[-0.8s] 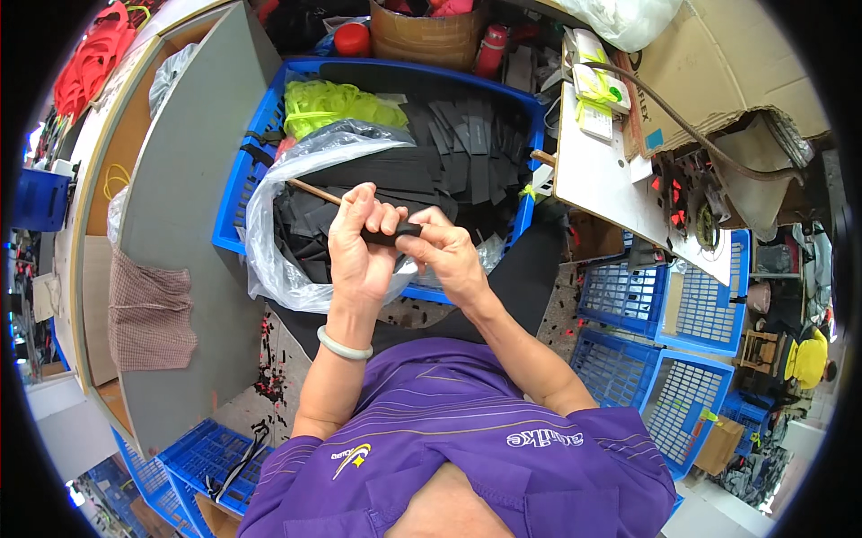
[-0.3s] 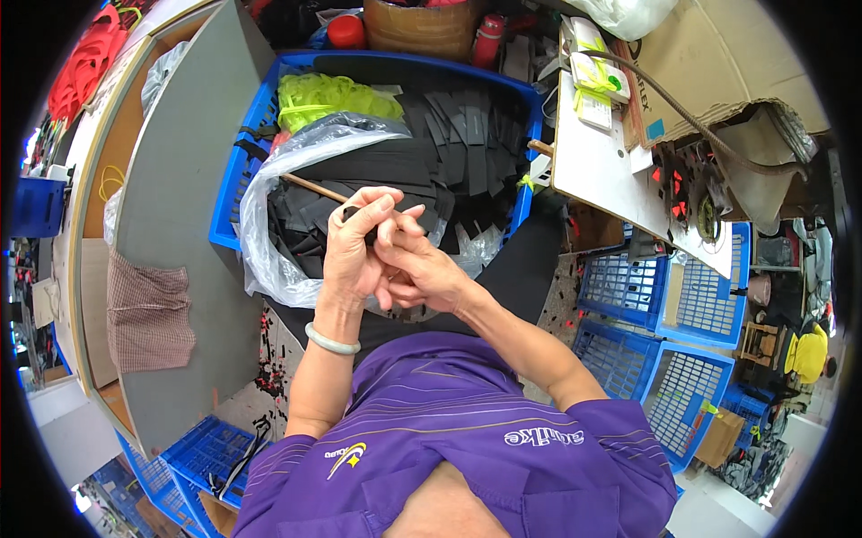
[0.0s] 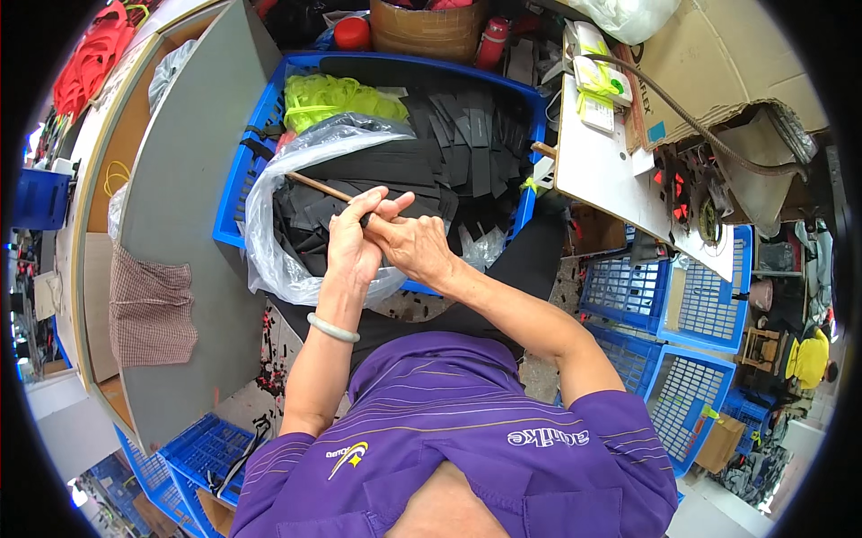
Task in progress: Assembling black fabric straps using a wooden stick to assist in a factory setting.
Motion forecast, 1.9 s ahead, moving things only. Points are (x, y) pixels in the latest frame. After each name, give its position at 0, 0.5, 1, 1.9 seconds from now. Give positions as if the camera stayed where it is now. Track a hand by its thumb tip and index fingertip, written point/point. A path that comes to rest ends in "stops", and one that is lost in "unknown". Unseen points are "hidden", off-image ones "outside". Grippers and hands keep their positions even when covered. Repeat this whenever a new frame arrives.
black fabric strap: (366, 221) (362, 217) (326, 224) (279, 234)
left hand: (377, 196)/(382, 192) (343, 179)/(362, 206) (378, 198)/(375, 222) (260, 206)/(278, 227)
right hand: (372, 235)/(375, 230) (378, 220)/(378, 218) (380, 240)/(368, 227) (387, 223)/(392, 211)

